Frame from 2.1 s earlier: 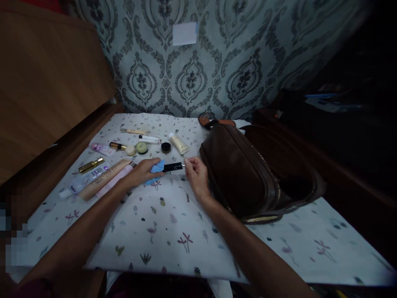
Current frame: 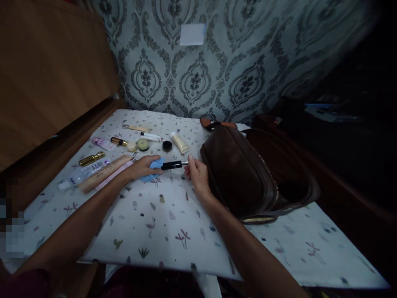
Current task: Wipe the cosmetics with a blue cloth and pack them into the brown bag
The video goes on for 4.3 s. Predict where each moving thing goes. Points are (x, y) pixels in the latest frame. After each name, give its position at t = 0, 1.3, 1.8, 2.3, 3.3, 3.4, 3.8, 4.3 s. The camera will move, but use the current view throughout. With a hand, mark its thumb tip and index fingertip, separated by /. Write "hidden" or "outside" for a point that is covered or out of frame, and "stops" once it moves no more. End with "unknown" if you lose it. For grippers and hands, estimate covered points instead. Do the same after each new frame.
blue cloth: (154, 168) (157, 165) (192, 176) (250, 196) stops
slim black cosmetic tube: (172, 166) (175, 161) (229, 151) (325, 158) (294, 172) (291, 171) (278, 173) (273, 168)
right hand: (188, 155)/(187, 169) (194, 154)/(194, 160) (289, 139)/(279, 150) outside (329, 158)/(327, 166) (322, 159)/(321, 166) (294, 160)/(301, 166) (283, 154)/(284, 155)

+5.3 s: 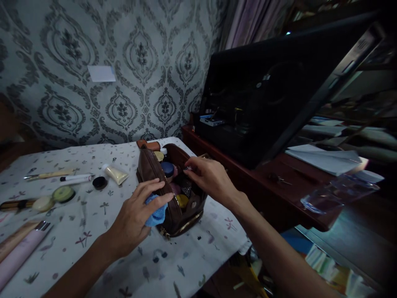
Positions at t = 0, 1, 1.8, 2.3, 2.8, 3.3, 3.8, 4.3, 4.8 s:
blue cloth: (156, 212) (156, 212) (156, 212) (157, 213) (157, 211) (114, 221) (53, 229) (55, 236) (68, 213)
pink tube with silver cap: (24, 251) (24, 251) (24, 251) (24, 251) (24, 251) (24, 251) (24, 251) outside (46, 256)
left hand: (148, 207)/(172, 196) (149, 206)/(173, 194) (148, 208)/(172, 195) (148, 207)/(173, 194) (142, 208)/(171, 191) (100, 228)/(121, 211) (42, 237)/(59, 222) (54, 243)/(65, 226) (72, 202)/(79, 191)
right hand: (186, 170)/(185, 168) (192, 163)/(193, 163) (187, 170)/(188, 169) (191, 165)/(183, 161) (188, 167)/(181, 156) (169, 183)/(167, 174) (114, 233)/(107, 231) (64, 243)/(65, 233) (40, 261)/(57, 244)

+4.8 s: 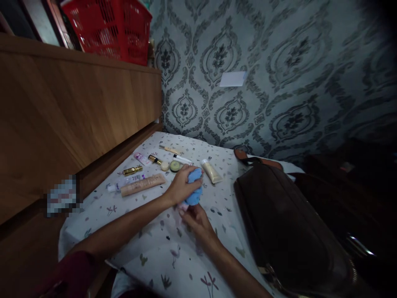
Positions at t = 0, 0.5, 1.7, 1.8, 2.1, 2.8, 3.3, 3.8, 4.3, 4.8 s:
blue cloth: (194, 186) (184, 188) (175, 178) (178, 179) (182, 183) (180, 187) (181, 185) (191, 202) (190, 198) (188, 197)
cream tube with white cap: (211, 171) (211, 171) (216, 169) (212, 173) (197, 196) (193, 194) (202, 188) (202, 185) (209, 191) (206, 192)
pink tube with silver cap: (184, 207) (194, 202) (181, 213) stops
left hand: (201, 181)/(204, 175) (192, 179)/(187, 182) (183, 171)/(181, 171) (184, 169)/(184, 168) (188, 169)/(192, 168) (192, 174)/(181, 181) (192, 168)/(187, 179) (207, 199)/(205, 186) (197, 197)/(200, 190) (198, 198)/(199, 192)
right hand: (181, 207)/(181, 201) (187, 205)/(187, 203) (218, 174)/(216, 172) (217, 176)/(213, 175) (203, 190)/(196, 194) (197, 200)/(194, 191) (200, 193)/(201, 190) (216, 188)/(206, 181) (218, 187)/(217, 185) unknown

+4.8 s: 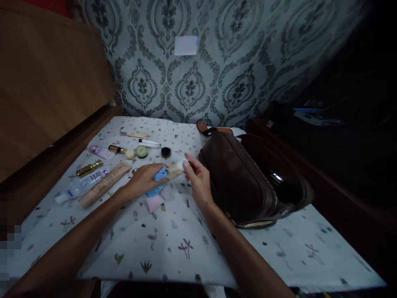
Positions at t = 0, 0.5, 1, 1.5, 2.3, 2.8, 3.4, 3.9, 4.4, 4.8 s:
blue cloth: (158, 180) (155, 180) (154, 179) (159, 177) (155, 168) (164, 174) (145, 161) (156, 161) (245, 186) (234, 198)
cream tube with white cap: (174, 171) (174, 171) (174, 169) (175, 171) (171, 168) (171, 172) (160, 171) (179, 170) (373, 192) (331, 167)
left hand: (166, 178)/(168, 172) (167, 178)/(167, 175) (166, 175)/(167, 169) (164, 173)/(168, 169) (159, 168)/(159, 158) (163, 170)/(167, 159) (156, 158)/(148, 167) (169, 155)/(164, 165) (244, 181)/(265, 172) (225, 185)/(259, 180)

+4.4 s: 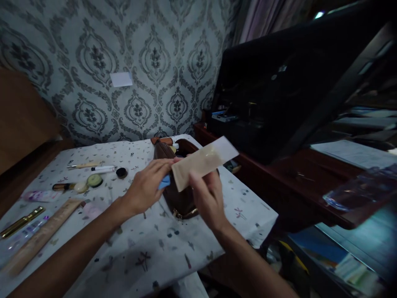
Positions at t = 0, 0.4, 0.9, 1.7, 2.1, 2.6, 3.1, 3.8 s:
blue cloth: (165, 181) (163, 193) (169, 192) (168, 193) (168, 193) (169, 192) (164, 188) (111, 197)
cream tube with white cap: (203, 162) (204, 152) (187, 160) hidden hidden hidden hidden hidden
left hand: (164, 178)/(175, 167) (157, 185)/(177, 174) (164, 186)/(181, 171) (164, 187)/(181, 171) (163, 187)/(180, 173) (163, 186)/(180, 173) (159, 187)/(170, 165) (108, 197)/(117, 185)
right hand: (188, 170)/(183, 158) (206, 162)/(204, 153) (188, 158)/(191, 159) (180, 162)/(177, 163) (180, 160)/(176, 163) (175, 154)/(171, 156) (181, 143)/(180, 152) (158, 218)/(167, 229)

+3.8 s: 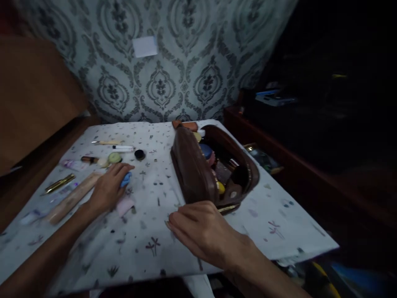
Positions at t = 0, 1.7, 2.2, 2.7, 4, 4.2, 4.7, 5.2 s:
blue cloth: (125, 180) (121, 184) (113, 185) (112, 186) (113, 187) (122, 190) (123, 192) (107, 188)
pink tube with silver cap: (123, 204) (132, 196) (127, 186) (131, 190) (131, 197) (126, 197) (135, 183) (122, 193)
left hand: (123, 179)/(133, 168) (124, 179)/(128, 181) (120, 176)/(128, 172) (119, 173)/(123, 179) (118, 169)/(130, 170) (125, 172)/(134, 170) (134, 194)/(141, 175) (119, 190)/(126, 182)
right hand: (170, 220)/(179, 232) (132, 202)/(133, 193) unknown

